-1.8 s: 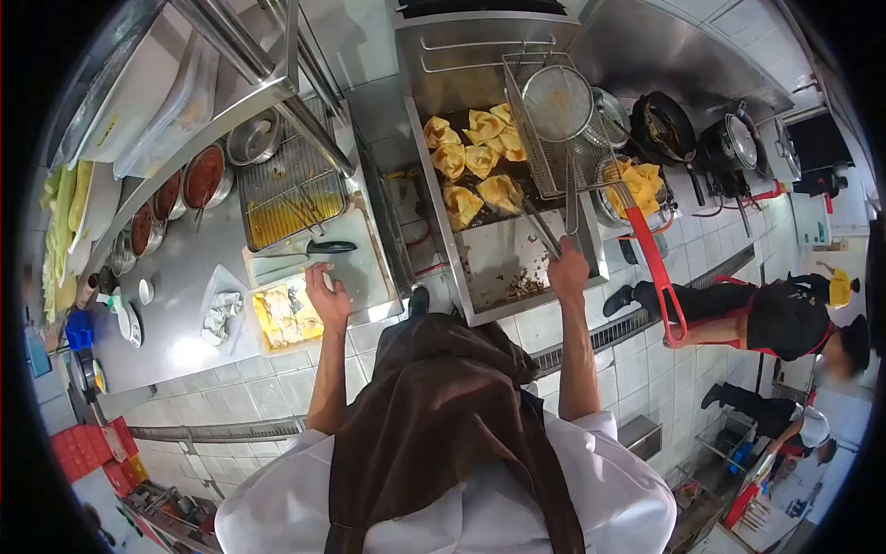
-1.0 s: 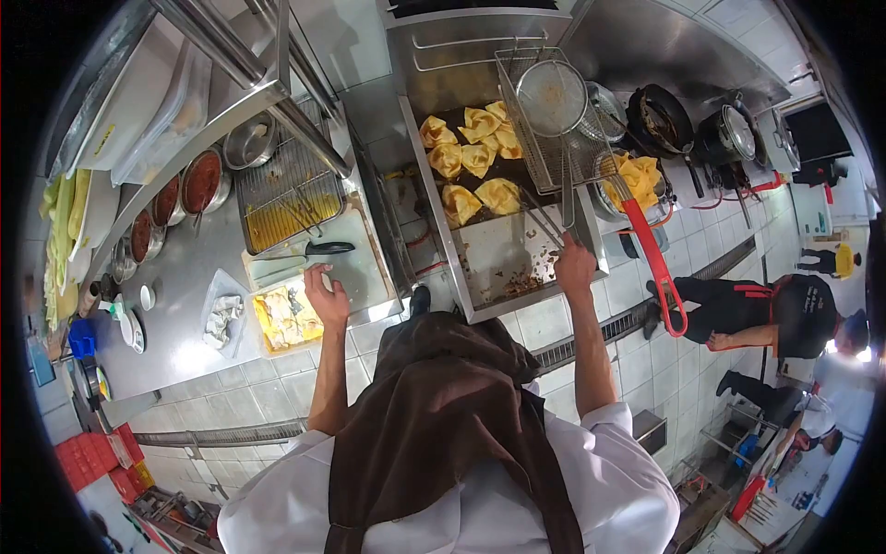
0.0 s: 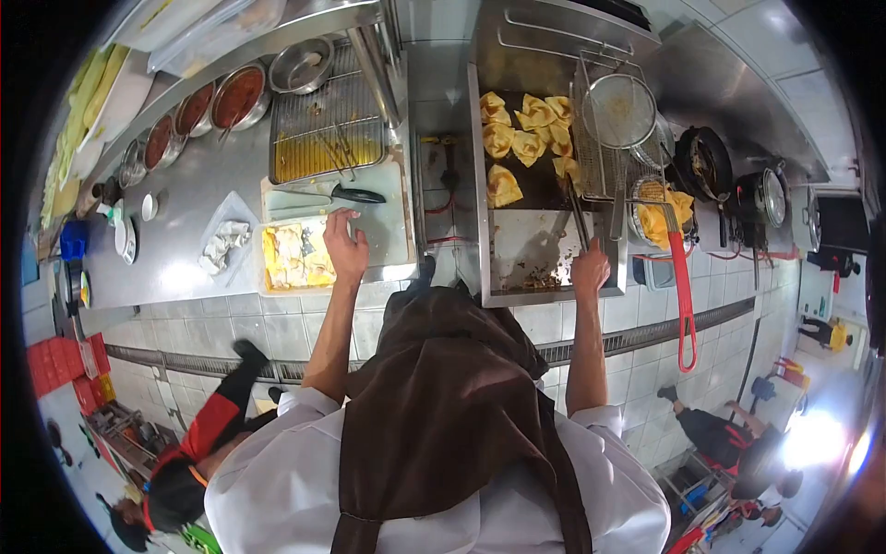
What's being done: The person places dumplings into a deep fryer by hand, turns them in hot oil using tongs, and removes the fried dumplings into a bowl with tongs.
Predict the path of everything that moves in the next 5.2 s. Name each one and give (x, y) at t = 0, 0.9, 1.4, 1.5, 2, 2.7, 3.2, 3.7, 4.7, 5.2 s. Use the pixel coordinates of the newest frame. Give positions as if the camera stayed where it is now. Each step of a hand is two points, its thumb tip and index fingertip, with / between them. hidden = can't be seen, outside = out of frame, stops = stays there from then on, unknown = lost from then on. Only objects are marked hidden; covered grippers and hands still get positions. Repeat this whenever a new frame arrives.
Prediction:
metal tongs: (577, 219) (558, 212) (547, 208) (546, 214) (566, 229) (555, 196) (542, 190) (546, 193) (564, 171) (561, 173)
golden folded dumpling: (566, 170) (550, 180) (539, 187) (543, 191) (571, 185) (582, 195) stops
golden folded dumpling: (527, 147) (527, 147) (527, 147) (527, 147) (527, 147) (527, 147) (527, 156) (528, 159) (523, 168) (523, 168)
left hand: (355, 231)/(354, 215) (321, 256)/(302, 235) (315, 267)/(301, 251) (305, 269)/(294, 254) (319, 268)/(312, 251) (300, 259)/(299, 257) (299, 257)/(298, 255) (300, 255)/(296, 257) (295, 265)/(275, 240) (296, 265)/(275, 244)
right hand: (586, 255)/(591, 246) (583, 237)/(594, 230) (552, 230)/(545, 230) (555, 232)/(549, 232) (564, 269)/(575, 261) (560, 236)/(568, 228) (548, 230)/(558, 221) (554, 234)/(568, 219) (563, 200)/(573, 192) (564, 203)/(576, 194)

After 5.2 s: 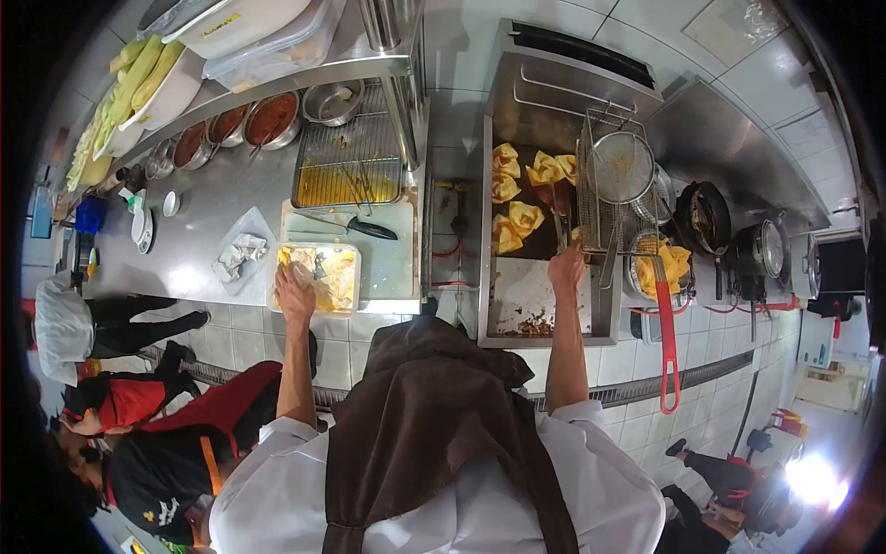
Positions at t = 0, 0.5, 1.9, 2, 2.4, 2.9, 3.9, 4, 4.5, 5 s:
metal tongs: (562, 226) (543, 198) (514, 196) (513, 194) (519, 210) (510, 228) (547, 214) (544, 213) (562, 244) (536, 253)
right hand: (563, 254)/(574, 246) (547, 228)/(557, 219) (517, 228)/(528, 215) (516, 226)/(527, 214) (528, 252)/(536, 241) (521, 262)/(525, 253) (546, 247)/(556, 236) (544, 246)/(555, 235) (557, 277)/(567, 269) (542, 291)/(554, 275)

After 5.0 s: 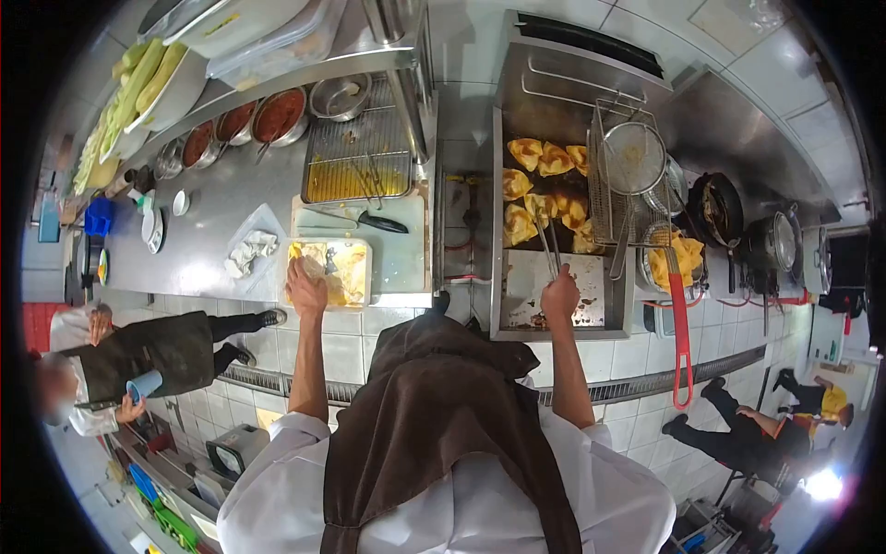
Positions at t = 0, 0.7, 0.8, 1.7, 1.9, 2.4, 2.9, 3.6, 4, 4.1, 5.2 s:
metal tongs: (548, 245) (527, 226) (528, 228) (580, 245) (571, 228) (591, 269) (578, 266) (534, 257) (535, 249) stops
pale battered dumpling: (312, 267) (312, 261) (311, 260) (315, 265) (315, 266) (316, 266) (316, 265) (313, 267) (314, 278) (314, 280) (334, 283)
golden folded dumpling: (569, 209) (569, 209) (569, 209) (569, 209) (568, 194) stops
left hand: (317, 281)/(298, 258) (315, 271)/(302, 252) (316, 270)/(303, 252) (320, 275)/(307, 257) (320, 274)/(307, 257) (320, 276)/(307, 257) (322, 276)/(307, 258) (323, 279)/(306, 262) (326, 286)/(323, 275) (329, 292)/(327, 281) (339, 284)/(336, 274)
right hand: (554, 283)/(567, 267) (535, 264)/(542, 253) (535, 266)/(542, 253) (581, 279)/(590, 270) (577, 265)/(584, 255) (592, 305)/(602, 291) (589, 304)/(598, 286) (552, 290)/(560, 272) (555, 285)/(564, 274) stops

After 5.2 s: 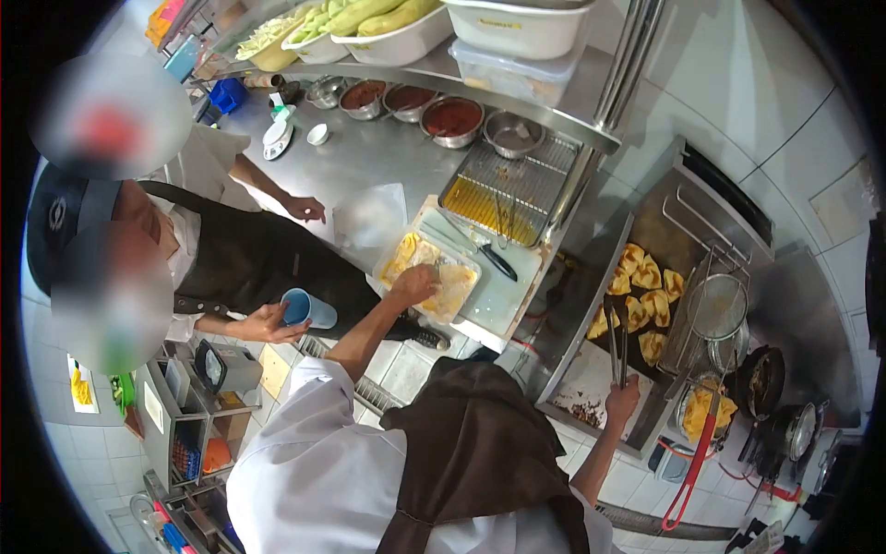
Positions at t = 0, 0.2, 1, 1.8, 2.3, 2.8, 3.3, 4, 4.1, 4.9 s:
metal tongs: (617, 346) (619, 344) (619, 349) (616, 366) (634, 371) (634, 372) (633, 367) (631, 368) (634, 364) (629, 387)
pale battered dumpling: (431, 287) (432, 285) (431, 273) (583, 265) (631, 284) (629, 282) (625, 275) (622, 286) (621, 289) (605, 308)
left hand: (435, 290)/(436, 280) (435, 291)/(437, 282) (421, 255)/(427, 251) (581, 258)/(585, 253) (629, 279)/(637, 276) (625, 279)/(633, 274) (620, 271)/(629, 267) (618, 278)/(625, 281) (618, 276)/(619, 277) (619, 297)/(614, 297)
right hand: (614, 385)/(626, 382) (615, 385)/(627, 382) (617, 385)/(628, 383) (607, 414)/(621, 404) (619, 424)/(636, 415) (620, 421)/(638, 410) (620, 416)/(637, 403) (618, 409)/(622, 412) (620, 412)/(622, 412) (610, 431)/(621, 429)

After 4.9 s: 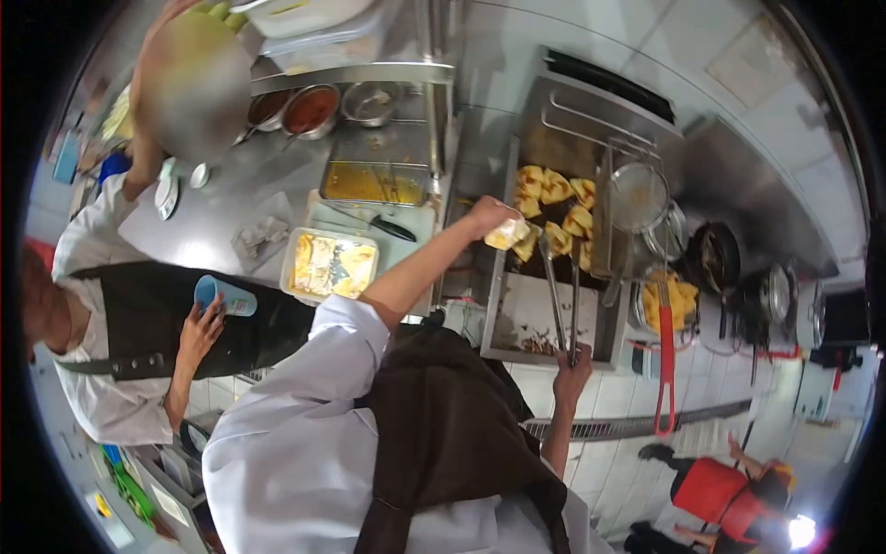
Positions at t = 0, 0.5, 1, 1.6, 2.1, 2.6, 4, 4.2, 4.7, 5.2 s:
metal tongs: (563, 302) (565, 309) (579, 326) (570, 261) (583, 292) (581, 300) (576, 296) (583, 292) (571, 286) (585, 286)
pale battered dumpling: (507, 233) (522, 231) (527, 237) (511, 237) (541, 239) (542, 262) stops
golden folded dumpling: (556, 240) (556, 240) (556, 240) (554, 225) (550, 215) stops
left hand: (519, 217)/(515, 219) (530, 228)/(517, 214) (536, 236)/(535, 221) (520, 235)/(518, 225) (548, 232)/(549, 229) (541, 242)/(548, 235) (418, 287)/(425, 270) (417, 287)/(426, 270) (414, 287)/(421, 267) (411, 290)/(417, 271)
right hand: (561, 352)/(572, 347) (554, 362)/(565, 352) (568, 371)/(579, 366) (568, 298)/(582, 288) (575, 329)/(586, 323) (583, 346)/(591, 339) (585, 334)/(593, 333) (588, 328)/(598, 328) (584, 322)/(591, 320) (595, 322)/(601, 321)

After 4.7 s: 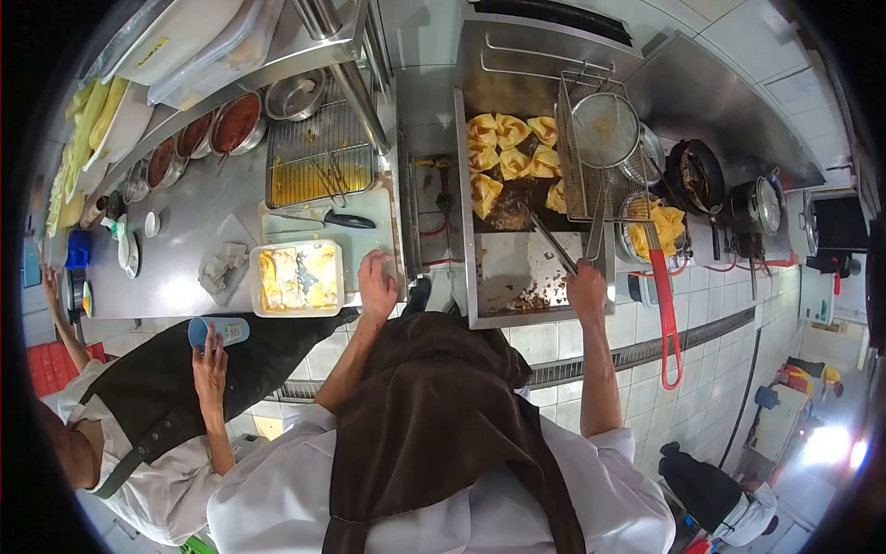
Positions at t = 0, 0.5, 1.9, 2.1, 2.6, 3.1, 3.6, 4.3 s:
pale battered dumpling: (511, 216) (511, 216) (525, 191) (526, 192) (525, 207) (521, 212) (517, 214) (520, 207)
right hand: (572, 276)/(579, 272) (584, 274)/(590, 272) (575, 269)/(584, 267) (563, 266)/(570, 260) (566, 282)/(574, 277) (557, 282)/(564, 273) (563, 284)/(572, 275) (554, 283)/(564, 275)

